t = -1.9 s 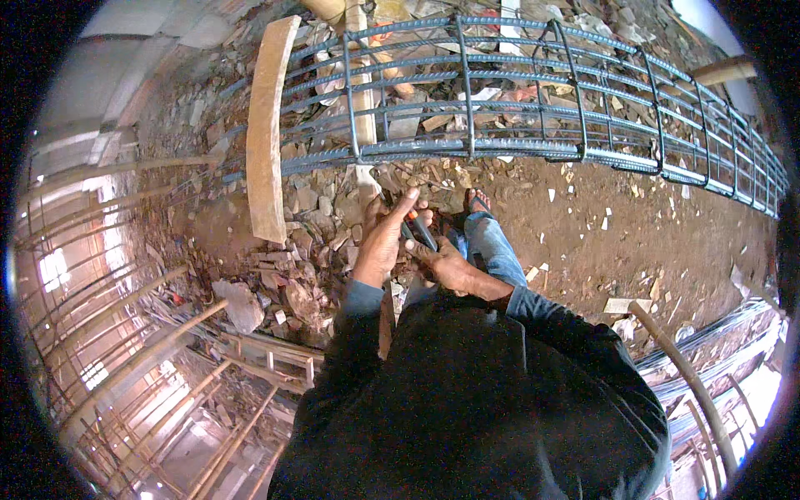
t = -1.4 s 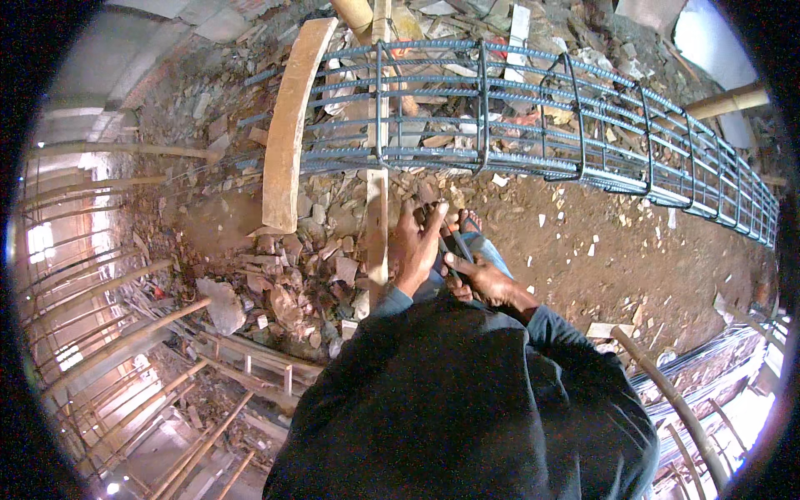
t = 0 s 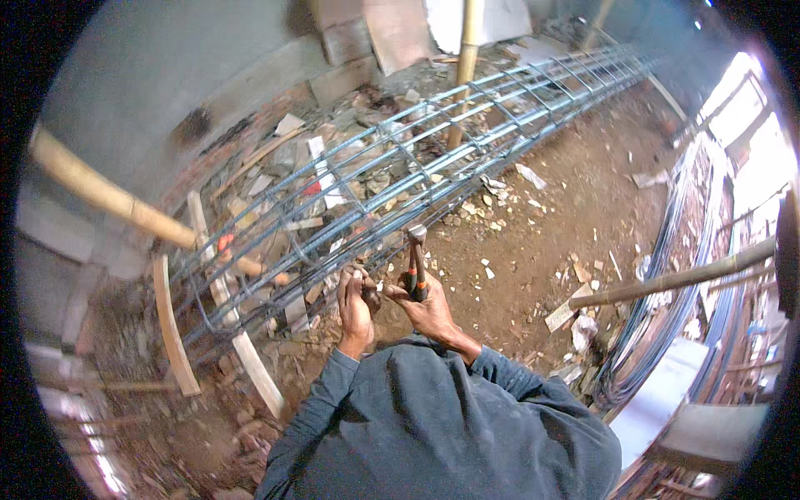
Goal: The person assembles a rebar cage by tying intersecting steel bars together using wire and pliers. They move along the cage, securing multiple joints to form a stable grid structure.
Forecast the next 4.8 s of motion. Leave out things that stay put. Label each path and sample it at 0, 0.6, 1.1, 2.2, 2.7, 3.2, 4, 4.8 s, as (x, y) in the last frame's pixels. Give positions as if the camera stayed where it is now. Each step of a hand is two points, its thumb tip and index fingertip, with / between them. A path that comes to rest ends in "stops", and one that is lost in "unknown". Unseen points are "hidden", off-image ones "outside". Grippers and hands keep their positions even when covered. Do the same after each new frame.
pliers with black and orange handles: (416, 265) (546, 255) (582, 229) (643, 170) (624, 153) (589, 115) (585, 108) (593, 117)
thin tie wire: (370, 289) (531, 249) (574, 217) (549, 105) (566, 97) (569, 95) (572, 101) (586, 104)
left hand: (357, 271)/(365, 272) (528, 240)/(532, 243) (573, 210)/(575, 214) (553, 107)/(545, 101) (571, 101)/(564, 99) (575, 99)/(567, 103) (574, 100)/(571, 101) (589, 102)/(587, 105)
right hand: (388, 289)/(400, 285) (523, 260)/(519, 260) (569, 229)/(568, 231) (637, 163)/(634, 165) (622, 149)/(617, 152) (591, 117)/(588, 121) (584, 106)/(581, 110) (589, 109)/(583, 110)

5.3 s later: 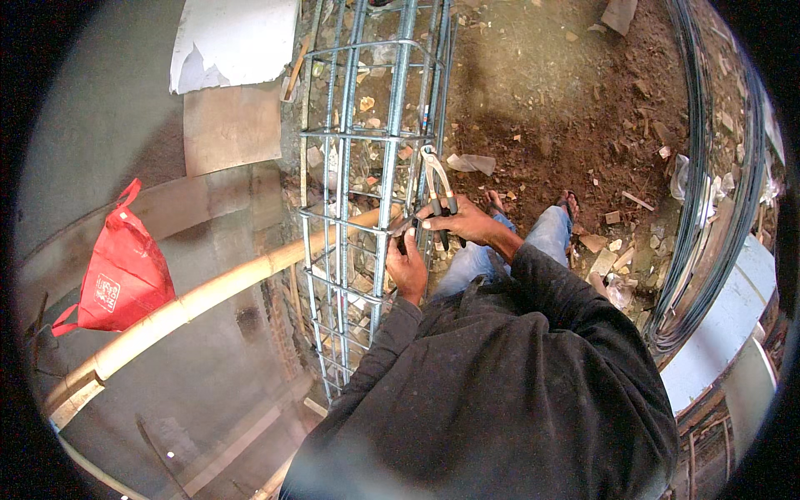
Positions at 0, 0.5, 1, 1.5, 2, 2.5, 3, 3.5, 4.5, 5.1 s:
pliers with black and orange handles: (439, 191) (441, 198) (444, 206) (460, 208) (456, 249) (463, 252) (444, 268) (455, 252) (453, 245) (454, 240)
thin tie wire: (408, 226) (411, 222) (407, 217) (392, 223) (389, 228) (387, 230) (382, 244) (404, 236) (412, 235) (410, 233)
left hand: (409, 231)/(405, 222) (410, 223)/(410, 217) (401, 225)/(410, 218) (391, 223)/(399, 218) (382, 233)/(384, 222) (378, 239)/(374, 230) (371, 246)/(373, 243) (394, 242)/(394, 233) (410, 246)/(406, 228) (408, 245)/(406, 229)
right hand: (427, 226)/(422, 219) (422, 228)/(422, 217) (416, 211)/(417, 219) (448, 223)/(451, 218) (468, 274)/(460, 234) (471, 274)/(463, 240) (463, 292)/(443, 252) (465, 277)/(452, 241) (463, 257)/(461, 257) (464, 250)/(471, 262)

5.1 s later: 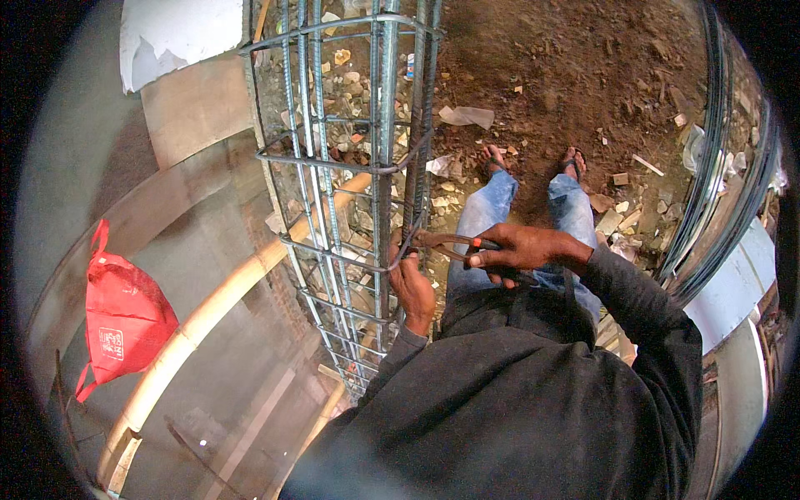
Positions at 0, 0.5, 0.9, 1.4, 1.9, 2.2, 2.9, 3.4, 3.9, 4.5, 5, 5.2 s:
pliers with black and orange handles: (462, 249) (466, 230) (457, 215) (459, 260) (462, 250) (458, 245) (456, 236) (455, 234) (460, 233) (458, 241) (455, 236) (452, 234)
thin tie wire: (411, 241) (412, 237) (410, 234) (410, 241) (411, 235) (411, 235) (411, 235) (386, 234) (371, 245) stops
left hand: (410, 253)/(404, 230) (412, 254)/(407, 227) (408, 252)/(406, 229) (413, 260)/(406, 235) (422, 268)/(396, 252) (457, 247)/(472, 246) (445, 276)/(417, 276) (399, 285)/(373, 239) (397, 269)/(378, 242) (394, 268)/(379, 253) (393, 272)/(375, 249) (397, 275)/(376, 249)
right hand: (475, 266)/(481, 269) (498, 252)/(491, 214) (489, 205)/(482, 192) (470, 276)/(470, 293) (474, 257)/(476, 273) (486, 287)/(474, 269) (494, 238)/(498, 229) (490, 237)/(495, 227) (481, 252)/(482, 243) (479, 260)/(480, 237) (474, 246)/(472, 233) (474, 236)/(474, 225)

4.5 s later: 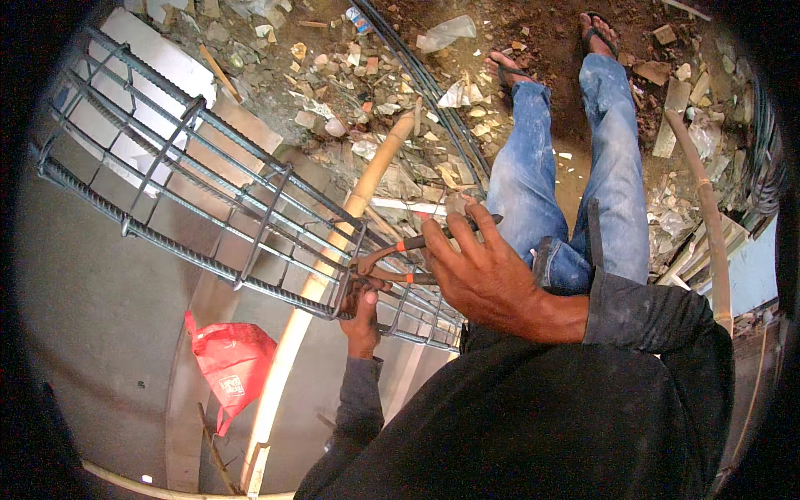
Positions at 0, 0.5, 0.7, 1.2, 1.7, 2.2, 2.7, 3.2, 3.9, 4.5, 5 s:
pliers with black and orange handles: (405, 261) (405, 251) (405, 247) (405, 243) (408, 241) (420, 260) (423, 274) (428, 251) (433, 242) (424, 276) (426, 242)
thin tie wire: (356, 271) (356, 271) (355, 269) (357, 270) (360, 265) (369, 258) (369, 255) (365, 251) (370, 248) (371, 253) (364, 245)
left hand: (371, 293)/(365, 272) (373, 296)/(362, 268) (375, 300)/(361, 269) (376, 297)/(366, 268) (372, 294)/(348, 262) (365, 284)/(350, 260) (366, 277)/(355, 255) (358, 297)/(351, 252) (356, 309)/(356, 252) (353, 314)/(353, 251) (344, 304)/(353, 247)
right hand: (442, 272)/(439, 238) (438, 251)/(431, 235) (438, 234)/(434, 219) (441, 227)/(437, 215) (449, 225)/(438, 211) (452, 280)/(454, 263) (441, 285)/(458, 302) (476, 274)/(455, 236) (478, 252)/(441, 228) (442, 296)/(450, 310) (461, 261)/(454, 228)

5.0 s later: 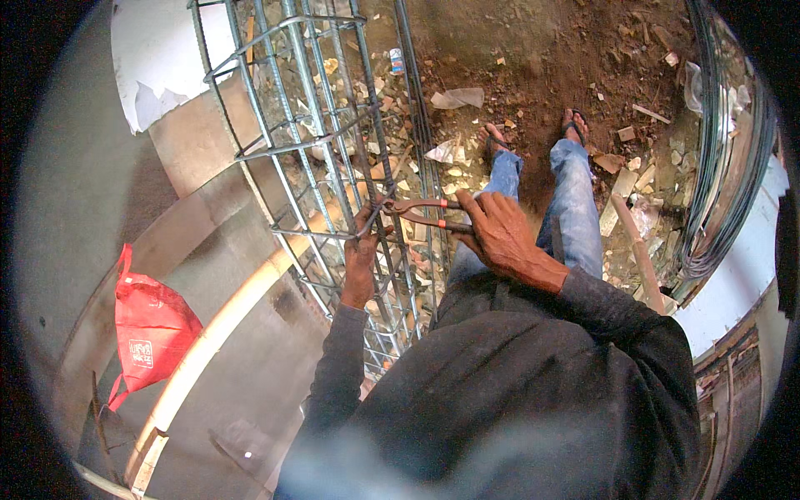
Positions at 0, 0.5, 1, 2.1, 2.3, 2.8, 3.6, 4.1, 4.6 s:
pliers with black and orange handles: (438, 214) (434, 227) (435, 223) (488, 179) (475, 170) (616, 77) hidden hidden hidden
left hand: (362, 236)/(374, 201) (364, 236)/(374, 199) (365, 231)/(377, 198) (383, 222)/(382, 208) (383, 217)/(379, 210) (376, 210)/(372, 211) (523, 48)/(493, 47) unknown
right hand: (462, 236)/(464, 205) (446, 247)/(444, 251) (446, 241)/(449, 232) (477, 200)/(481, 168) (482, 203)/(472, 158) (611, 105)/(601, 74) unknown

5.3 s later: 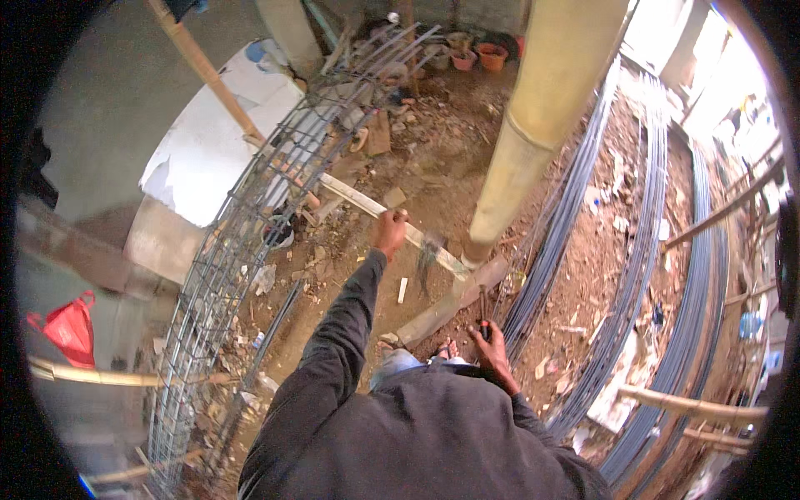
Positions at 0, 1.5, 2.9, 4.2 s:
pliers with black and orange handles: (484, 317) (365, 271) (338, 257) (579, 349)
left hand: (408, 206)/(410, 219) (202, 406)/(197, 396) (225, 344)/(227, 336) (564, 261)/(574, 273)
right hand: (471, 329)/(479, 325) (370, 270)/(374, 269) (328, 246)/(335, 239) (584, 343)/(577, 345)

